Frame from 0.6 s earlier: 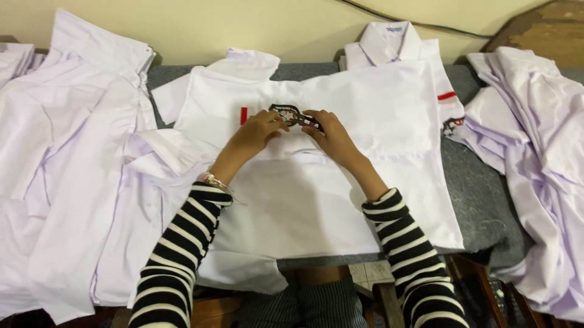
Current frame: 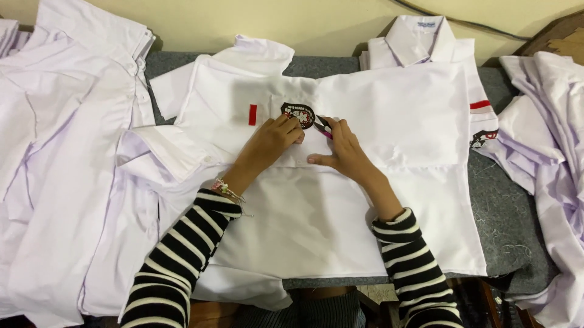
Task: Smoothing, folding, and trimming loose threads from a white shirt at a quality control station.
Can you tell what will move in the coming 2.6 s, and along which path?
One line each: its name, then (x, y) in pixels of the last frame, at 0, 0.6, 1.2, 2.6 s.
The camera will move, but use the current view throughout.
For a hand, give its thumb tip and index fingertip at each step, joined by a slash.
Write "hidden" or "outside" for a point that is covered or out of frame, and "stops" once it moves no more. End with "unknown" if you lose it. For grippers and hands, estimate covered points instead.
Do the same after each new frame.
black and pink thread snips: (323, 127) (326, 128) (324, 139) (311, 139)
right hand: (305, 161)/(323, 117) (324, 136)/(324, 122) (319, 145)/(321, 129) (311, 144)/(311, 135)

